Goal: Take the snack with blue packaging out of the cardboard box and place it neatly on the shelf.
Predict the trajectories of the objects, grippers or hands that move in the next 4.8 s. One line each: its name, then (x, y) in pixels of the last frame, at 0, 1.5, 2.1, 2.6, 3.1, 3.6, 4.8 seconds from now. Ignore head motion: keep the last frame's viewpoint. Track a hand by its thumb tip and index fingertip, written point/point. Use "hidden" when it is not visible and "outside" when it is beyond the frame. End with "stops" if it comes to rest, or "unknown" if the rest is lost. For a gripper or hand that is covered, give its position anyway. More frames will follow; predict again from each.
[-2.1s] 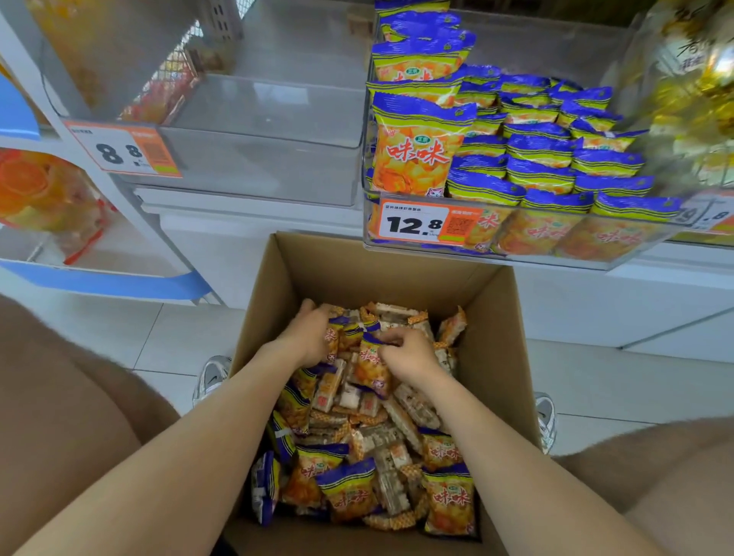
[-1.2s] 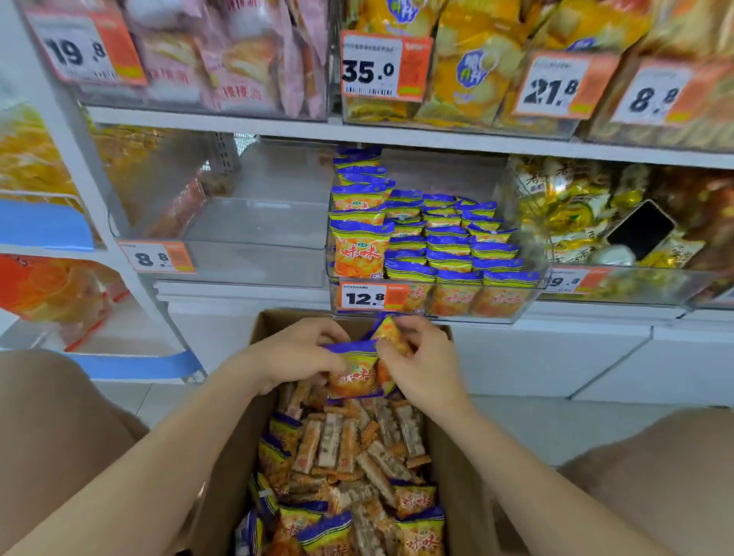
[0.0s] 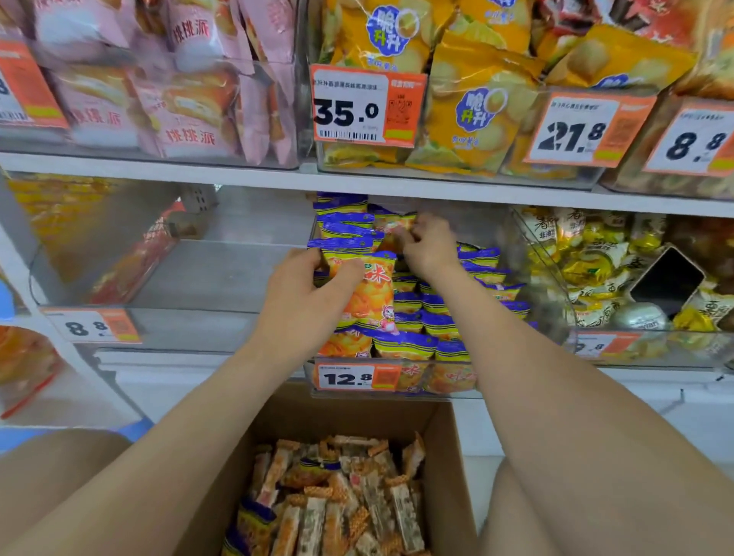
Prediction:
blue-edged orange snack packet: (393, 233) (385, 218) (385, 218) (385, 218) hidden hidden hidden
blue-edged orange snack packet: (362, 289) (432, 234) (397, 234) stops
left hand: (359, 257)/(357, 269) (361, 285)/(333, 242) (361, 279)/(338, 247) (322, 351)/(313, 348) (254, 519)/(271, 497) (248, 523)/(265, 525) (313, 373)/(308, 382)
right hand: (398, 226)/(408, 234) (431, 237)/(450, 231) (397, 238)/(418, 251) (385, 341)/(369, 349) (331, 482)/(330, 480) (326, 498)/(297, 461) (376, 414)/(394, 392)

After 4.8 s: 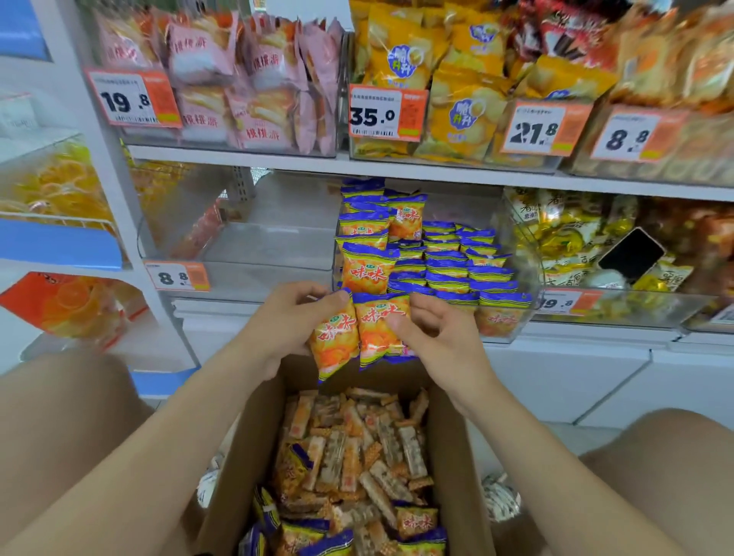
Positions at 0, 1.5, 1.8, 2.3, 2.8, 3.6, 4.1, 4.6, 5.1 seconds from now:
blue-edged orange snack packet: (382, 328) (409, 217) (408, 205) stops
blue-edged orange snack packet: (334, 335) (376, 257) (379, 244) (430, 227) (407, 237) (410, 226) stops
blue-edged orange snack packet: (329, 546) (329, 546) (329, 546) (329, 546) (329, 546) (329, 546) outside (357, 424) (393, 373)
blue-edged orange snack packet: (292, 464) hidden hidden hidden hidden hidden hidden (319, 430) (350, 380)
left hand: (348, 292)/(343, 303) (378, 235)/(373, 225) (379, 223)/(377, 216) (363, 256)/(368, 241) (365, 250)/(371, 237) (308, 444)/(317, 448) (282, 466)/(294, 465) (335, 413)/(333, 402) (355, 357)/(365, 354)
right hand: (390, 320)/(402, 303) (410, 227)/(436, 206) (389, 225)/(396, 223) (432, 223)/(456, 216) (419, 232)/(428, 242) (361, 448)/(353, 454) (340, 542)/(345, 524) (367, 407)/(367, 405) (404, 342)/(399, 357)

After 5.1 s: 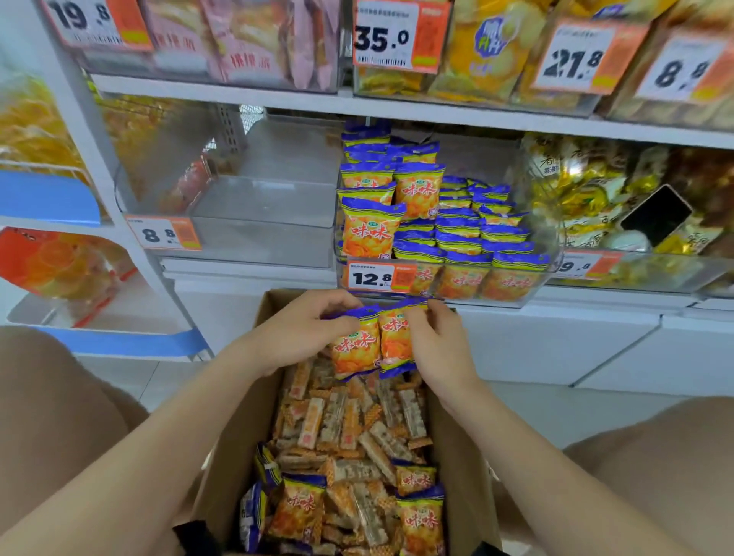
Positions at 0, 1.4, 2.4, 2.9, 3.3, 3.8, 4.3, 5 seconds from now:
blue-edged orange snack packet: (400, 337) (421, 197) (421, 179) stops
blue-edged orange snack packet: (354, 344) (388, 243) (420, 215) stops
blue-edged orange snack packet: (414, 477) (414, 477) (414, 477) (414, 477) (414, 477) (405, 482) (373, 450) (401, 341)
blue-edged orange snack packet: (268, 465) (268, 465) (268, 465) (268, 465) (268, 465) (273, 472) (277, 477) (357, 361)
left hand: (359, 320)/(370, 316) (386, 216)/(386, 213) (373, 225)/(370, 195) (372, 232)/(371, 222) (336, 406)/(338, 407) (259, 490)/(290, 460) (288, 459)/(287, 457) (372, 350)/(371, 333)
right hand: (412, 304)/(405, 320) (427, 193)/(432, 184) (422, 204)/(447, 189) (458, 198)/(465, 179) (379, 417)/(371, 422) (420, 505)/(406, 472) (376, 447)/(369, 430) (399, 319)/(407, 326)

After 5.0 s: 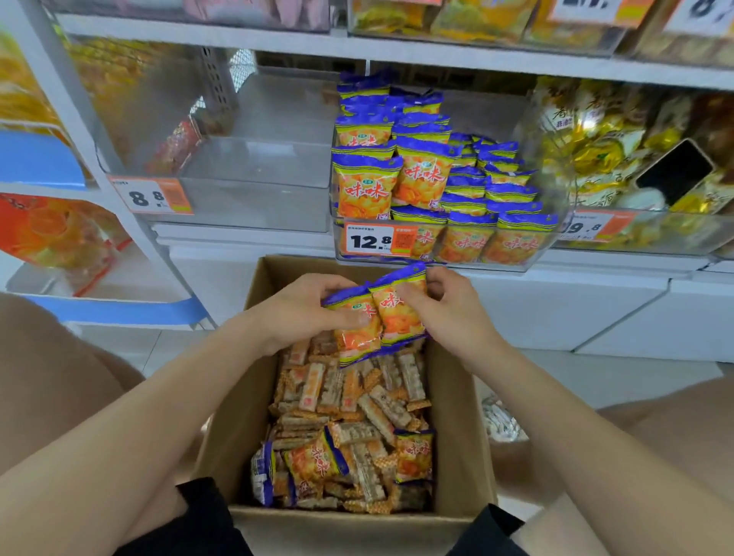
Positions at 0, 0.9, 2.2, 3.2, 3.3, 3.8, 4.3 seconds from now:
blue-edged orange snack packet: (400, 305) (428, 191) (474, 119) (461, 105) stops
blue-edged orange snack packet: (354, 324) (366, 209) (440, 184) (431, 188) stops
left hand: (370, 314)/(370, 298) (372, 215)/(375, 183) (430, 187)/(434, 160) (414, 185)/(405, 182) (422, 246)/(407, 241) (348, 398)/(347, 401) (326, 452)/(336, 432)
right hand: (398, 282)/(407, 290) (433, 184)/(447, 160) (474, 127)/(496, 126) (485, 148)/(483, 167) (452, 201)/(452, 214) (418, 418)/(419, 421) (419, 431)/(419, 433)

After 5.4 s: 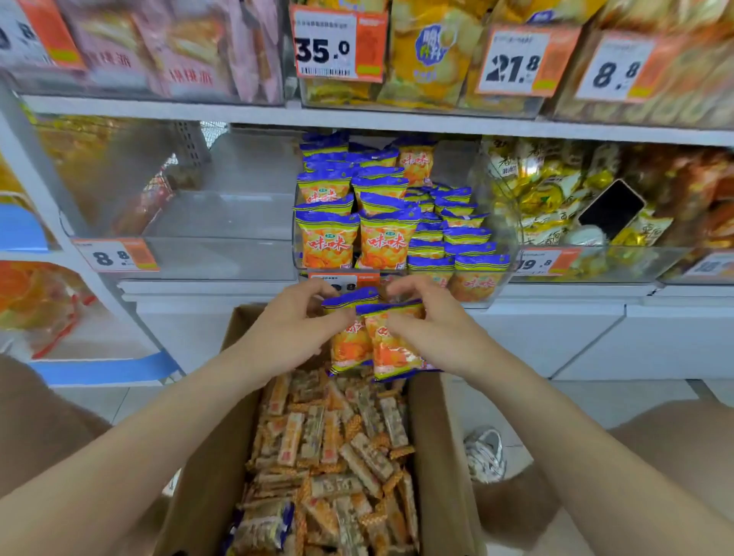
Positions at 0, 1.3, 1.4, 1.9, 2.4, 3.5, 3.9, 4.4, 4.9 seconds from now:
blue-edged orange snack packet: (396, 339) (419, 171) (419, 170) (427, 147) (427, 147) (427, 147) hidden hidden hidden
blue-edged orange snack packet: (351, 332) (391, 239) (389, 240) (403, 211) (408, 208) (422, 181) stops
blue-edged orange snack packet: (259, 530) (259, 530) (259, 530) (259, 530) (259, 530) (259, 530) (259, 530) (259, 530) (278, 493)
left hand: (355, 307)/(344, 302) (393, 224)/(386, 209) (392, 223)/(383, 210) (402, 200)/(390, 178) (407, 214)/(381, 212) (386, 227)/(385, 208) (371, 269)/(368, 267) (291, 512)/(287, 492) (315, 476)/(301, 467)
right hand: (386, 316)/(386, 289) (420, 177)/(440, 183) (427, 175)/(449, 183) (418, 211)/(433, 217) (419, 185)/(423, 191) (420, 191)/(443, 174) (426, 209)/(405, 205) (334, 461)/(329, 466) (338, 435)/(337, 440)

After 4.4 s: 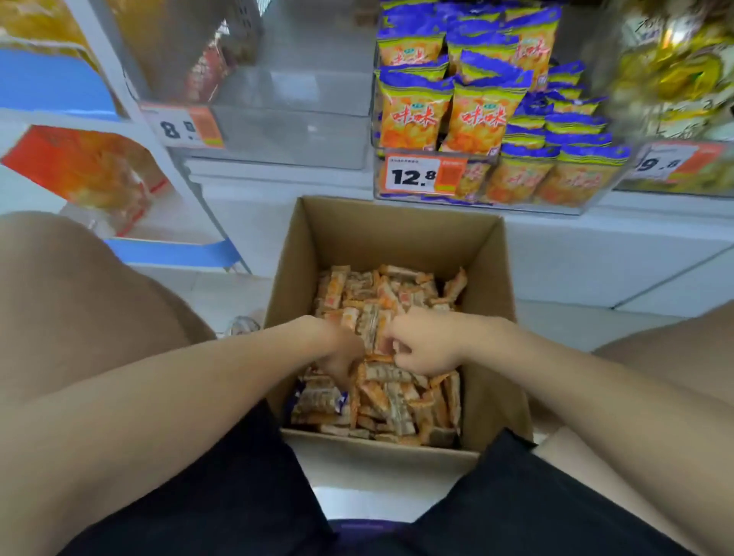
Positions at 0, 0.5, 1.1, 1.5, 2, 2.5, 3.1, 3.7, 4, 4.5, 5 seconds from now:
blue-edged orange snack packet: (318, 400) (341, 374) (420, 195) (467, 132) (607, 23) (548, 49) outside stops
left hand: (352, 390)/(346, 375) (372, 365)/(359, 357) (399, 147)/(411, 190) (432, 105)/(424, 103) (489, 103)/(494, 44) (478, 127)/(457, 93) (434, 75)/(423, 40) (506, 71)/(495, 10) (492, 96)/(469, 51) (501, 112)/(470, 35) (492, 113)/(463, 35)
right hand: (397, 352)/(390, 356) (400, 330)/(397, 335) (425, 221)/(433, 212) (459, 151)/(450, 145) (581, 61)/(625, 46) (531, 92)/(537, 53) (462, 63)/(469, 34) (536, 13)/(534, 9) (506, 76)/(525, 23) (532, 123)/(560, 101) (542, 106)/(557, 98)

